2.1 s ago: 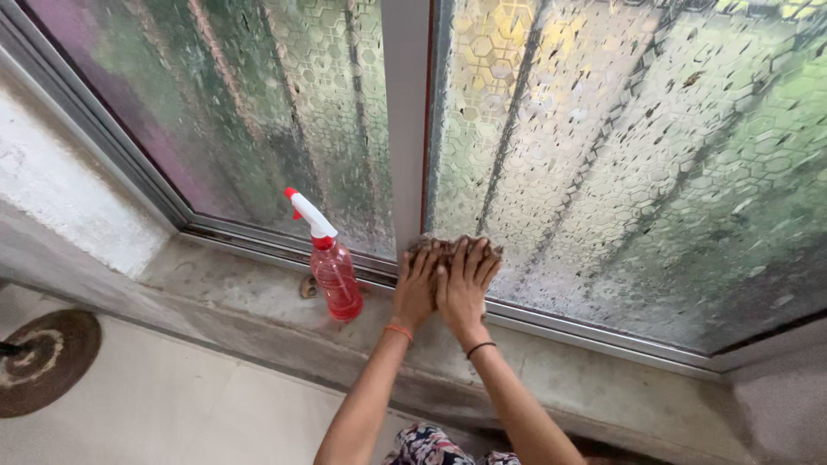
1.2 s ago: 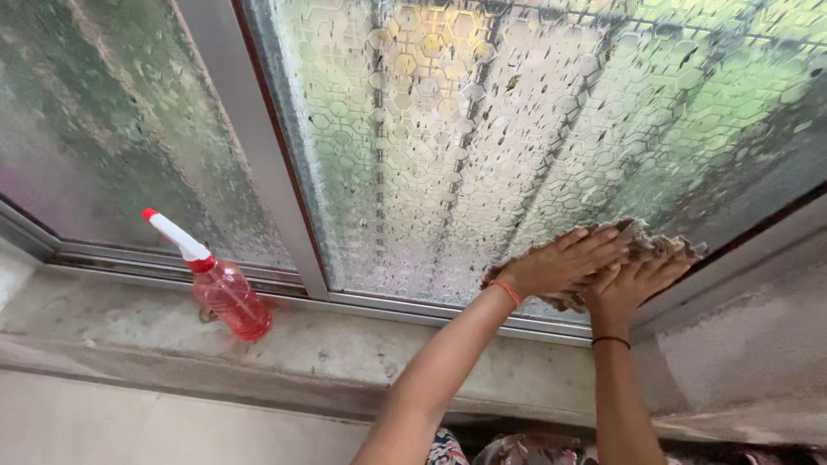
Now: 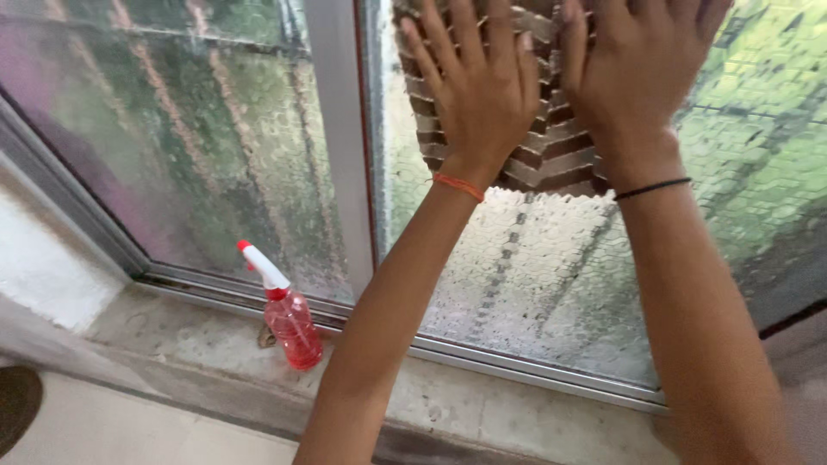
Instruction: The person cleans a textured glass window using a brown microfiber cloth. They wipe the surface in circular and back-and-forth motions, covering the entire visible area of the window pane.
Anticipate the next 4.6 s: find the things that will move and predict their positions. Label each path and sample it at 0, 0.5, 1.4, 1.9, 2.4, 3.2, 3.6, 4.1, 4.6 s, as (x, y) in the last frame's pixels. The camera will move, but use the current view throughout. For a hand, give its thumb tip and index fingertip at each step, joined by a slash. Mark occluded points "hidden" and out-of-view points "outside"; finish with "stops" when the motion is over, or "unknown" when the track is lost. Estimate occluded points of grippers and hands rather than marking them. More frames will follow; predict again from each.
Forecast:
brown zigzag-patterned cloth: (549, 84) (825, 126) (472, 112) outside outside (673, 18) outside outside outside
left hand: (516, 41)/outside outside (469, 105)/(468, 47) outside outside outside outside outside outside
right hand: (590, 22)/outside outside (485, 79)/(495, 13) outside outside outside outside outside outside

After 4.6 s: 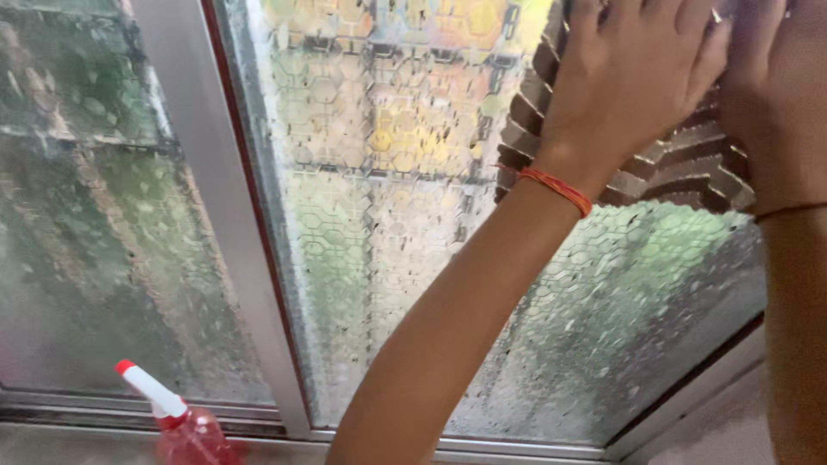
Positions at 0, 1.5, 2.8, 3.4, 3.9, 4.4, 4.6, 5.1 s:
brown zigzag-patterned cloth: (691, 93) (330, 169) (671, 287) (433, 317) (358, 345) (368, 404) (413, 423) (514, 351)
left hand: (720, 21)/outside (303, 152)/(270, 81) (666, 288)/(687, 250) (416, 319)/(418, 289) (352, 350)/(333, 326) (369, 418)/(349, 393) (411, 426)/(387, 409) (506, 359)/(503, 330)
right hand: (757, 27)/(756, 29) (319, 139)/(328, 65) (691, 278)/(750, 245) (433, 310)/(447, 267) (342, 348)/(335, 313) (360, 410)/(352, 390) (419, 423)/(406, 409) (517, 340)/(527, 309)

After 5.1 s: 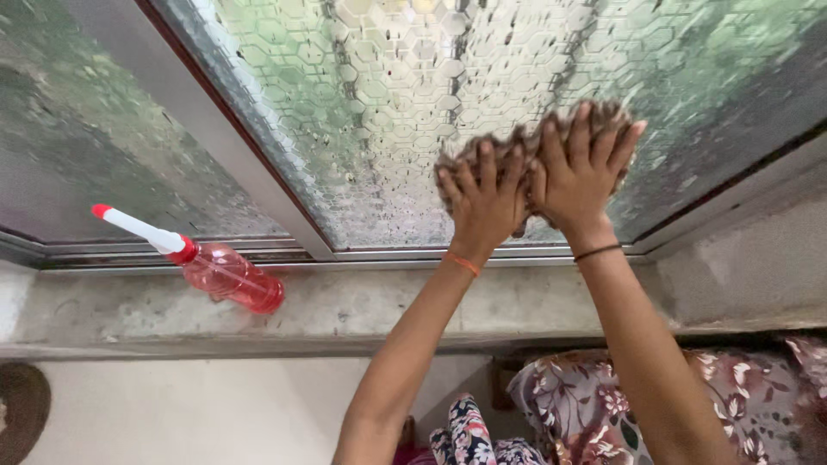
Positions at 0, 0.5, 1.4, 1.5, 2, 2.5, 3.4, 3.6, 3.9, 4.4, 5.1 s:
brown zigzag-patterned cloth: (532, 172) (553, 184) (628, 139) (654, 84) (656, 177) (613, 235) (334, 178) (323, 221) (322, 242) (393, 269) (478, 180)
left hand: (523, 183)/(520, 147) (532, 197)/(555, 173) (628, 136)/(647, 92) (646, 81)/(674, 27) (643, 191)/(678, 166) (608, 244)/(641, 225) (320, 184)/(301, 156) (316, 219)/(298, 200) (318, 242)/(301, 226) (396, 273)/(373, 263) (465, 184)/(462, 153)
right hand: (537, 158)/(552, 118) (556, 179)/(611, 151) (638, 122)/(714, 83) (674, 68)/(758, 6) (664, 163)/(727, 152) (617, 234)/(653, 217) (320, 172)/(313, 136) (301, 216)/(292, 190) (307, 245)/(294, 225) (404, 274)/(389, 260) (484, 172)/(494, 135)

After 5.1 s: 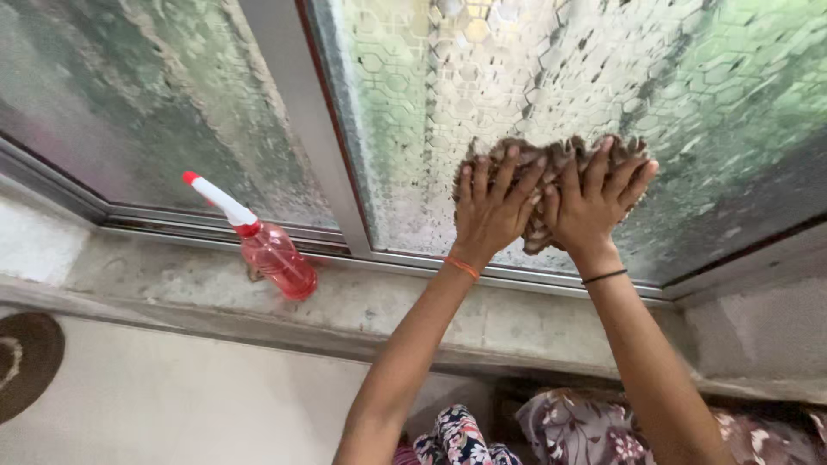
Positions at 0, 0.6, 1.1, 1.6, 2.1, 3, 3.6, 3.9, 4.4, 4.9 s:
brown zigzag-patterned cloth: (548, 191) (450, 234) (439, 260) (445, 218) (378, 150) (380, 255) (497, 182) (516, 210) (493, 268) (501, 264)
left hand: (535, 193)/(541, 163) (443, 235)/(436, 226) (435, 264)/(427, 250) (442, 216)/(423, 187) (365, 141)/(336, 114) (378, 264)/(357, 247) (490, 187)/(465, 144) (512, 217)/(518, 198) (497, 270)/(495, 258) (506, 240)/(507, 238)
right hand: (553, 184)/(568, 152) (448, 232)/(453, 222) (440, 264)/(437, 250) (452, 216)/(455, 192) (370, 153)/(367, 119) (393, 273)/(380, 255) (506, 174)/(527, 130) (528, 200)/(539, 174) (506, 267)/(510, 256) (528, 251)/(525, 240)

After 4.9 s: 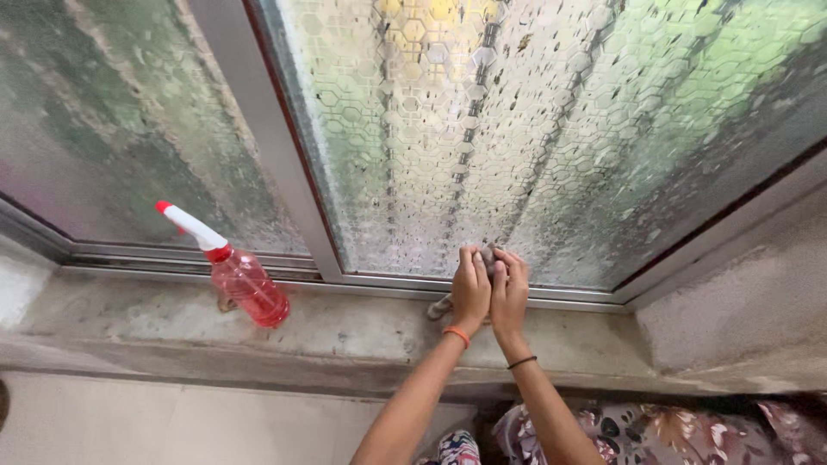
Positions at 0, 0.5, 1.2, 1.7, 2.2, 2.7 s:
brown zigzag-patterned cloth: (476, 278) (474, 305) (459, 318) (456, 320) (455, 325) (454, 328)
left hand: (479, 254)/(480, 252) (448, 238)/(473, 281) (453, 245)/(460, 289) (449, 249)/(462, 283) (448, 254)/(461, 288) (445, 258)/(458, 292)
right hand: (500, 264)/(498, 253) (505, 241)/(493, 277) (486, 247)/(468, 278) (480, 250)/(470, 293) (477, 254)/(471, 295) (477, 259)/(466, 281)

